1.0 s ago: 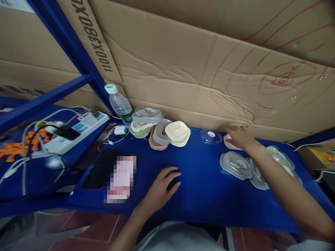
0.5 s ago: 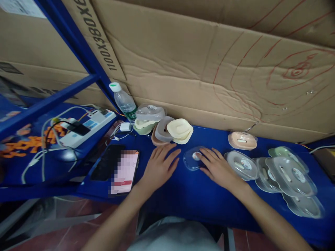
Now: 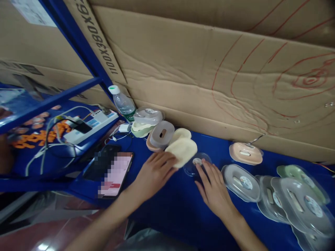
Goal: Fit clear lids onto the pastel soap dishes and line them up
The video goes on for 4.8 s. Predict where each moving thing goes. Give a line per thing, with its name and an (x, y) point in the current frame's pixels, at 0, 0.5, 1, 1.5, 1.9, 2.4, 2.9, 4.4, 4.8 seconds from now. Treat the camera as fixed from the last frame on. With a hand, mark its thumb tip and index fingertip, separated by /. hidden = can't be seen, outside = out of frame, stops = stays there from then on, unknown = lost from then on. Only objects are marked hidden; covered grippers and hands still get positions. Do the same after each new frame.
clear lid with round sticker: (198, 165) (205, 159) (205, 160) (205, 160) (205, 160) (205, 160) (205, 160) (187, 170) (192, 162)
cream soap dish tray: (182, 151) (176, 167) (185, 158) (185, 158) (185, 158) hidden hidden hidden hidden
grey slotted soap dish: (162, 134) (162, 134) (172, 147) (172, 163) (167, 170) (177, 171) (177, 169) (187, 173) (192, 164)
left hand: (175, 167)/(178, 162) (169, 180)/(171, 174) (163, 166)/(167, 158) (173, 178)/(174, 166) (164, 184)/(172, 172) (171, 186)/(178, 176) (164, 177)/(173, 167) (176, 182)/(181, 167) (182, 174)/(187, 162)
right hand: (199, 180)/(195, 164) (196, 180)/(195, 163) (193, 186)/(185, 173) (192, 186)/(184, 174) (192, 186)/(185, 171) (191, 187)/(185, 172) (193, 183)/(190, 167) (193, 187)/(185, 175) (198, 178)/(194, 165)

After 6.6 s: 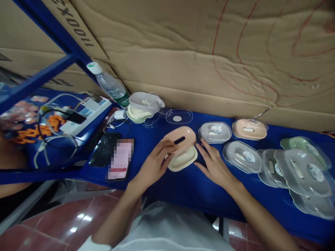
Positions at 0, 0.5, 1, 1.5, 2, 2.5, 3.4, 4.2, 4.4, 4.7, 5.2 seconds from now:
peach slotted soap dish: (180, 140) (182, 157) (187, 157) (182, 153) (184, 153) (158, 152) (187, 118) stops
clear lid with round sticker: (152, 102) (152, 102) (181, 118) (180, 149) (183, 151) (158, 150) (188, 116) stops
clear lid with round sticker: (179, 117) (179, 117) (179, 117) (179, 117) (179, 117) (176, 119) (198, 165) (201, 128) (209, 123) (210, 120) (210, 120)
grey slotted soap dish: (144, 102) (144, 102) (144, 102) (144, 102) (144, 102) (144, 102) (148, 102) (179, 157) (186, 150) (194, 155) (174, 161)
cream soap dish tray: (138, 112) (138, 112) (138, 112) (138, 112) (138, 112) (138, 112) (138, 112) (138, 112) (159, 132) (160, 151) hidden
left hand: (172, 155)/(177, 150) (176, 175)/(180, 170) (180, 124)/(179, 113) (171, 161)/(174, 149) (179, 165)/(181, 154) (155, 165)/(155, 154) (148, 112)/(153, 106) (173, 178)/(187, 171) (163, 158)/(172, 145) (156, 165)/(158, 161) (166, 174)/(174, 162)
right hand: (196, 162)/(195, 145) (195, 165)/(187, 155) (196, 166)/(194, 158) (194, 164)/(195, 146) (196, 161)/(189, 149) (182, 135)/(175, 124) (201, 183)/(198, 173) (218, 134)/(215, 129) (215, 144)/(225, 129) (200, 169)/(194, 160) (180, 181)/(171, 171)

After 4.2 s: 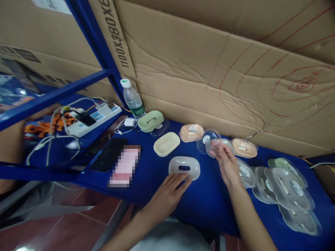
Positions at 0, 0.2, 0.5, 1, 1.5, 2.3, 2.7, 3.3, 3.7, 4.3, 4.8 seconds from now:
clear lid with round sticker: (208, 142) (215, 139) (217, 136) (217, 136) (212, 136) (186, 157) (180, 164) (193, 150) stops
grey slotted soap dish: (184, 167) (191, 161) (197, 166) (178, 172) (176, 171) (180, 164) (180, 167) (193, 152) stops
cream soap dish tray: (166, 144) (166, 143) (165, 160) hidden hidden hidden hidden hidden hidden hidden hidden
green slotted soap dish: (151, 121) (151, 121) (151, 121) (151, 121) (151, 121) (151, 121) (151, 121) (149, 120) (152, 126) (154, 143) (162, 152)
cream soap dish tray: hidden hidden hidden hidden hidden hidden hidden (158, 126) (162, 128) (167, 149) (166, 170)
left hand: (178, 188)/(191, 181) (169, 167)/(179, 155) (161, 175)/(163, 171) (169, 185)/(178, 172) (166, 186)/(174, 171) (173, 175)/(172, 155) (171, 180)/(171, 158) (157, 140)/(157, 127) (152, 139)/(153, 133) (154, 161)/(156, 152) (159, 168)/(164, 159)
right hand: (221, 148)/(217, 144) (218, 157)/(226, 145) (202, 180)/(198, 171) (183, 192)/(175, 181) (211, 141)/(212, 132) (187, 164)/(186, 153) (183, 179)/(174, 170) (199, 171)/(188, 160) (189, 180)/(177, 173) (184, 183)/(174, 174) (183, 183)/(175, 173)

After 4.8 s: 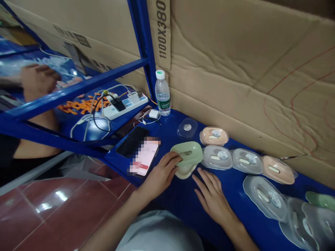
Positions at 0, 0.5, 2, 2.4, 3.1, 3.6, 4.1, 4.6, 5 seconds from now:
green slotted soap dish: (186, 153) (187, 153) (188, 161) (191, 171) (193, 175) (196, 177) (198, 178) (196, 174) (193, 167)
cream soap dish tray: (185, 171) (184, 180) (190, 179) hidden hidden hidden hidden hidden hidden
clear lid with round sticker: (187, 128) (187, 128) (187, 128) (187, 128) (198, 150) (202, 175) (204, 177) (202, 174) (197, 168)
left hand: (177, 167)/(184, 159) (178, 168)/(185, 160) (182, 184)/(185, 170) (182, 189)/(189, 185) (186, 160)/(189, 147) (187, 185)/(190, 170) (189, 188)/(196, 178) (188, 185)/(194, 174) (184, 179)/(189, 171)
right hand: (199, 188)/(191, 176) (190, 200)/(179, 194) (200, 188)/(198, 171) (205, 187)/(198, 180) (202, 189)/(202, 176) (205, 190)/(198, 179) (204, 192)/(202, 181) (208, 188)/(199, 178) (202, 184)/(196, 171)

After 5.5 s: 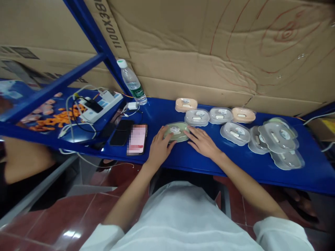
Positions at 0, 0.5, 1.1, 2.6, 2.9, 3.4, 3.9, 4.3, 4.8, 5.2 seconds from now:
clear lid with round sticker: (197, 116) (197, 116) (197, 116) (194, 118) (189, 121) (197, 122) stops
grey slotted soap dish: (197, 119) (197, 119) (197, 119) (194, 121) (190, 123) (196, 124) stops
green slotted soap dish: (176, 132) (169, 116) (166, 108) (163, 108) (163, 108) (166, 114) (168, 116) (165, 118) (165, 117) (163, 115)
clear lid with round sticker: (176, 130) (168, 114) (166, 106) (163, 106) (163, 106) (167, 111) (167, 112) (162, 105) (157, 103) (157, 103)
left hand: (174, 141)/(173, 135) (165, 123)/(165, 116) (169, 113)/(168, 106) (186, 125)/(193, 118) (175, 119)/(182, 109) (168, 119)/(174, 113) (168, 120)/(172, 112) (168, 111)/(168, 105) (166, 125)/(168, 121) (162, 117)/(165, 115)
right hand: (190, 142)/(185, 130) (237, 117)/(239, 107) (246, 118)/(239, 111) (200, 126)/(195, 121) (195, 130)/(194, 120) (179, 121)/(177, 115) (171, 134)/(167, 129) stops

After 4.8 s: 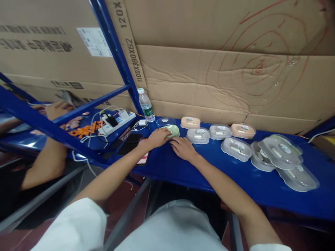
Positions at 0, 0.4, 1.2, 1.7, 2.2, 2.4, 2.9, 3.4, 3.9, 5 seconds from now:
peach slotted soap dish: (191, 123) (191, 123) (187, 123) (184, 125) (182, 125) (180, 125) (182, 123) (185, 124) stops
clear lid with round sticker: (191, 121) (191, 121) (188, 120) (184, 121) (183, 120) (181, 119) (181, 119) hidden hidden hidden
clear lid with round sticker: (198, 135) (198, 135) (198, 135) (198, 135) (198, 135) (198, 135) (197, 141) (188, 140) (194, 132) (160, 126)
grey slotted soap dish: (198, 137) (198, 137) (198, 137) (198, 137) (198, 137) (198, 137) (198, 144) (188, 145) (185, 145) (184, 145)
green slotted soap dish: (170, 131) (168, 129) (161, 127) stops
left hand: (170, 138)/(172, 135) (167, 131)/(169, 130) (175, 153)/(173, 142) (189, 144)/(189, 135) (178, 150)/(177, 142) (180, 150)/(181, 141) (199, 152)/(198, 141) (186, 152)/(187, 142) (186, 155)/(183, 137) (184, 154)/(186, 150)
right hand: (173, 145)/(170, 143) (172, 147)/(170, 141) (186, 125)/(189, 118) (183, 119)/(182, 118) (184, 128)/(182, 127) (183, 125)/(179, 122) (185, 121)/(183, 120) (188, 144)/(185, 135) (192, 141)/(189, 130) (191, 160)/(187, 155)

